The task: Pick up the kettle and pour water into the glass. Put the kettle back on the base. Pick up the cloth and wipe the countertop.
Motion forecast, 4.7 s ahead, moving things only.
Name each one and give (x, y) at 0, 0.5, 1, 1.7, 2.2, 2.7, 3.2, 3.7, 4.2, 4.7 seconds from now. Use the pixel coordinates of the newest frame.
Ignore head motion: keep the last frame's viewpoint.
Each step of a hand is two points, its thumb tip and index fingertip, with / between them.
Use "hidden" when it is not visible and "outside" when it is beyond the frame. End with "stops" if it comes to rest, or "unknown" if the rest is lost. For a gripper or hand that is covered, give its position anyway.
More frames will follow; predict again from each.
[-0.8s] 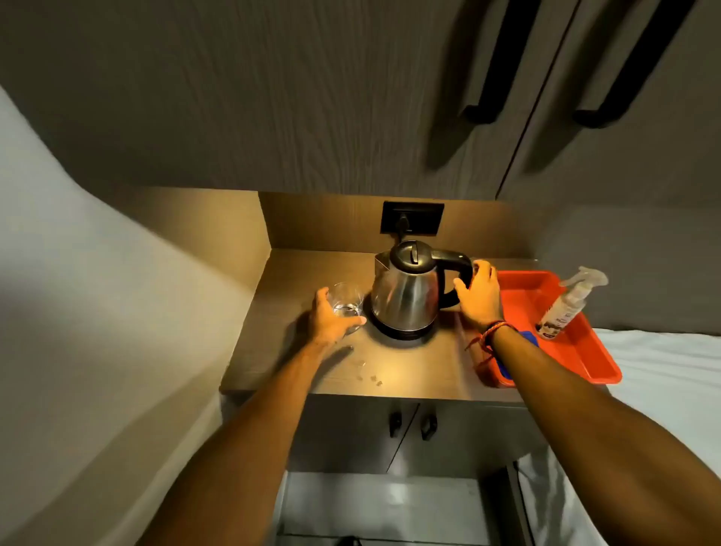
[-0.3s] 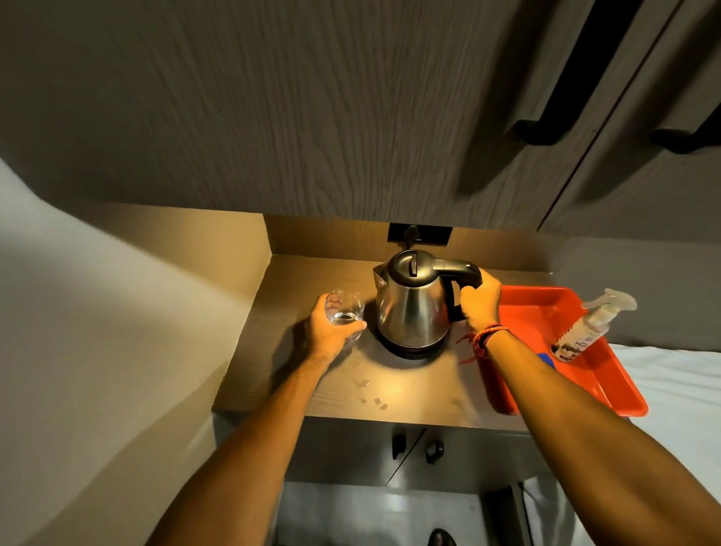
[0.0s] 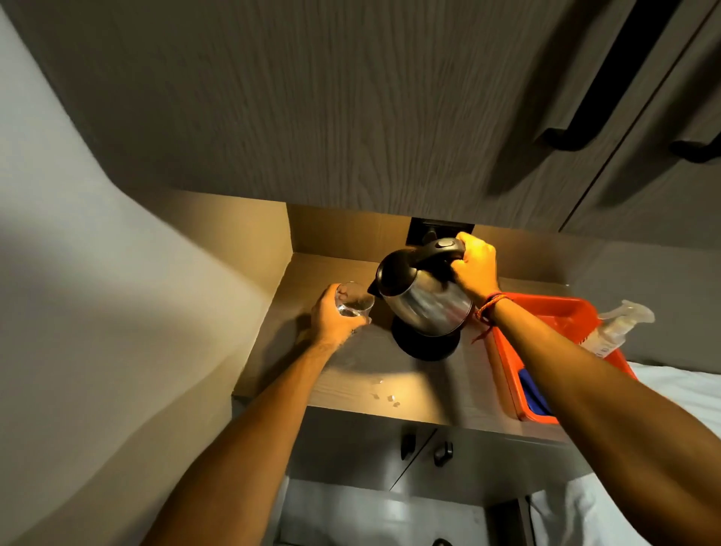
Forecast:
steel electric kettle with black handle: (424, 293) (404, 277) (402, 278) (420, 281) (438, 300) (441, 312) stops
folded blue cloth: (534, 393) (534, 393) (534, 393) (534, 393) (534, 393) (534, 393) (567, 385) (581, 390) (439, 398) (395, 385)
left hand: (370, 320)/(346, 292) (366, 326)/(350, 300) (364, 333)/(349, 304) (373, 316)/(351, 287) (374, 308)/(348, 279) (366, 312)/(342, 283) (376, 312)/(349, 276) (477, 376)/(465, 361) (369, 319)/(370, 307) (361, 327)/(314, 294)
right hand: (456, 265)/(453, 259) (414, 241)/(412, 229) (403, 242)/(402, 230) (452, 248)/(448, 242) (493, 300)/(484, 282) (497, 313)/(491, 292) (567, 378)/(568, 376) (555, 364)/(560, 372) (425, 354)/(423, 345) (384, 396)/(385, 369)

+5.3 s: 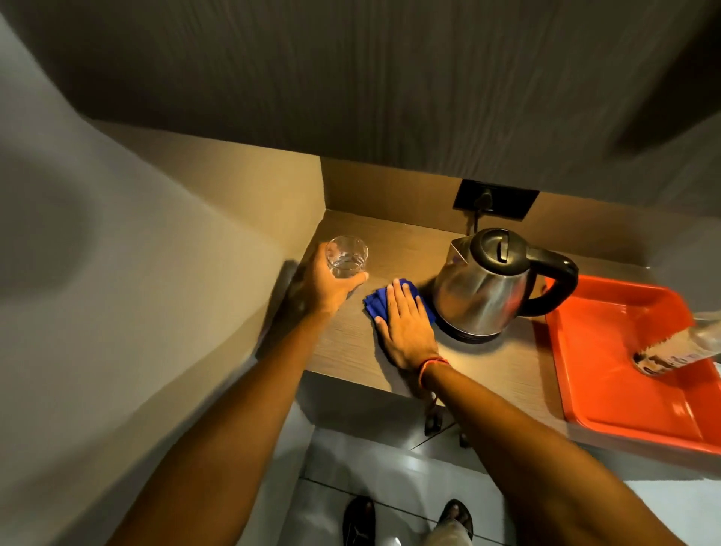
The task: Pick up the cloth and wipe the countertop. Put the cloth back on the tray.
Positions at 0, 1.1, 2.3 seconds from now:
clear drinking glass: (347, 259) (355, 270) (392, 298)
folded blue cloth: (393, 306) (414, 350) outside
left hand: (368, 275)/(336, 247) (373, 291)/(345, 255) (494, 358)/(490, 347)
right hand: (379, 314)/(392, 286) (400, 365)/(402, 329) (633, 379)/(636, 376)

